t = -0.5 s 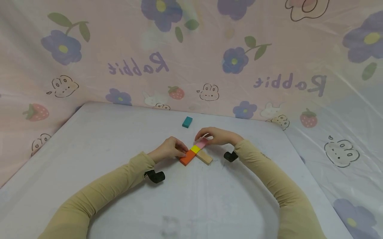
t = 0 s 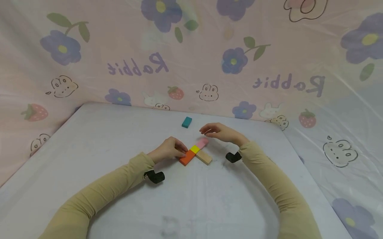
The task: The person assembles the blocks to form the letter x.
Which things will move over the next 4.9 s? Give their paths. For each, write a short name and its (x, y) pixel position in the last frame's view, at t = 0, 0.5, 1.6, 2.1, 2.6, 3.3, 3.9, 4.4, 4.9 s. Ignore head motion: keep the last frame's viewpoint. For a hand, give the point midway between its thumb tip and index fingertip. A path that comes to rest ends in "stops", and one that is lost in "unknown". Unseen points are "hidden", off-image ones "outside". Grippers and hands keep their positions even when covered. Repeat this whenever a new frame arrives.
left hand: (188, 155) (188, 155) (188, 154) (187, 138) (186, 126) (188, 120) (190, 120) (189, 121) (187, 123)

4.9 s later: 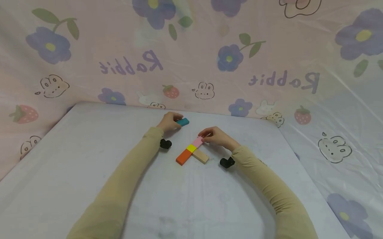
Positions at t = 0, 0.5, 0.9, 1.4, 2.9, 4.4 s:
teal rectangular block: (183, 122) (180, 124) (179, 125) (178, 127) (181, 140) (183, 142)
left hand: (183, 122) (180, 125) (182, 125) (181, 127) (184, 142) (185, 144)

